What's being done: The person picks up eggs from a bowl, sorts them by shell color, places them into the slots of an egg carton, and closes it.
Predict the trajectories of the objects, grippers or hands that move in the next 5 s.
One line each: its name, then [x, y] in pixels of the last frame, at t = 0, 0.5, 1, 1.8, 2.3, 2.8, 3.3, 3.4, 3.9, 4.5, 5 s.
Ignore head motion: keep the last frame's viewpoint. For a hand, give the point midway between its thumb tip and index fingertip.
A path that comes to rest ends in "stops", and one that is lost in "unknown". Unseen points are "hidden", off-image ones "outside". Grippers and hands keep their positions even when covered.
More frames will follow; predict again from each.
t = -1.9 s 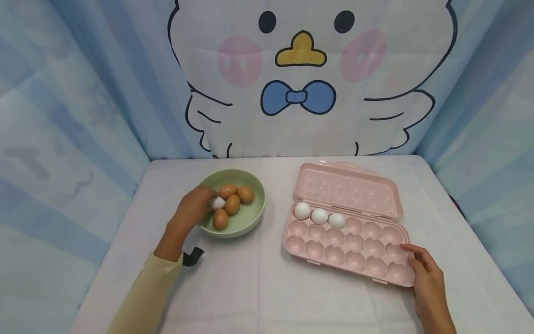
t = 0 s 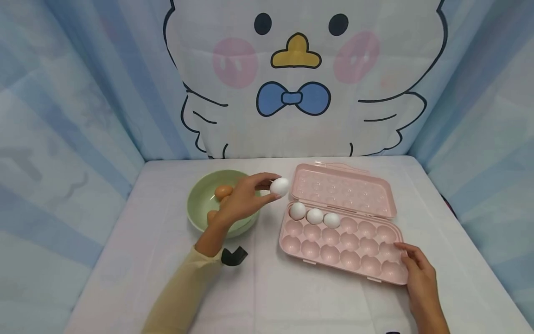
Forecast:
white egg: [280, 186] [307, 192] [334, 204] [350, 219] [350, 223] stops
left hand: [282, 188] [310, 193] [338, 206] [354, 220] [353, 223] [353, 224] [354, 224] [354, 224] [354, 220] [329, 205] [291, 201]

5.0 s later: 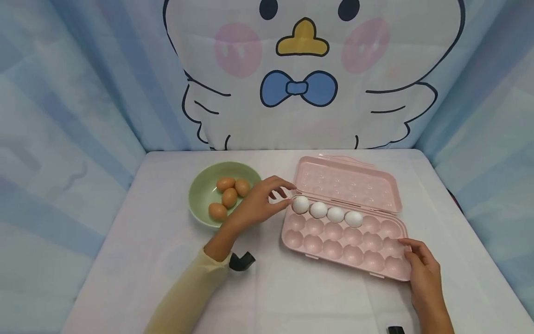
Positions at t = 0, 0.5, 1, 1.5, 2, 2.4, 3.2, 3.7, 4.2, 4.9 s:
brown egg: [229, 198] [229, 198] [229, 198] [230, 198] [236, 199] [240, 201] [244, 195] [256, 194] [278, 198] [295, 216]
left hand: [295, 195] [252, 200] [232, 200] [232, 194] [239, 195] [245, 201] [249, 197] [261, 194] [282, 199] [298, 216]

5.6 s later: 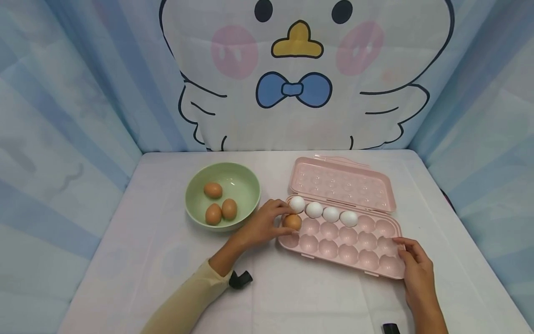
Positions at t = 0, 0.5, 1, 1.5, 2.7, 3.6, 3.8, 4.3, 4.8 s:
left hand: [296, 224] [296, 220] [296, 217] [294, 214] [241, 203] [222, 204] [223, 205] [229, 206] [233, 210]

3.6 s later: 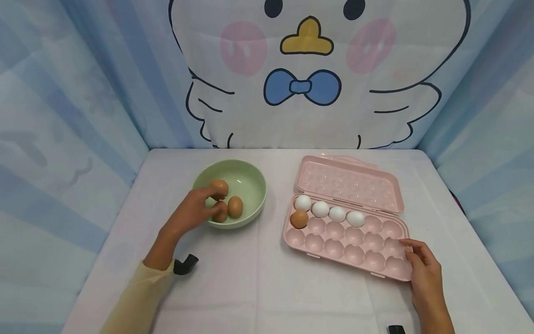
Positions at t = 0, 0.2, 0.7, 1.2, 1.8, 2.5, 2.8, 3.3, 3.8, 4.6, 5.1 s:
brown egg: [235, 207] [235, 207] [235, 207] [236, 208] [237, 196] [259, 191] [269, 192] [284, 195] [303, 204] [314, 211] [318, 219]
left hand: [228, 201] [229, 203] [235, 204] [239, 208] [242, 198] [263, 192] [273, 192] [288, 196] [306, 205] [318, 212] [321, 219]

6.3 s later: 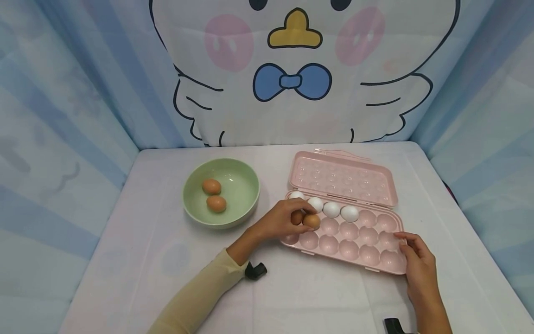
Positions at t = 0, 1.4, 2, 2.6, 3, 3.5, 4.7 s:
left hand: [314, 220] [287, 209] [252, 207] [226, 200] [217, 202] stops

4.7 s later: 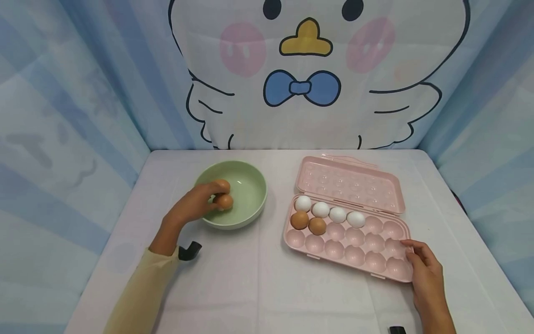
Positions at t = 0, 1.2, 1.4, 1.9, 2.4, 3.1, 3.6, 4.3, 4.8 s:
brown egg: [224, 201] [233, 188] [239, 185] [263, 188] [286, 195] [326, 216] [335, 227] stops
left hand: [227, 200] [236, 188] [242, 185] [266, 189] [290, 196] [328, 218] [337, 228] stops

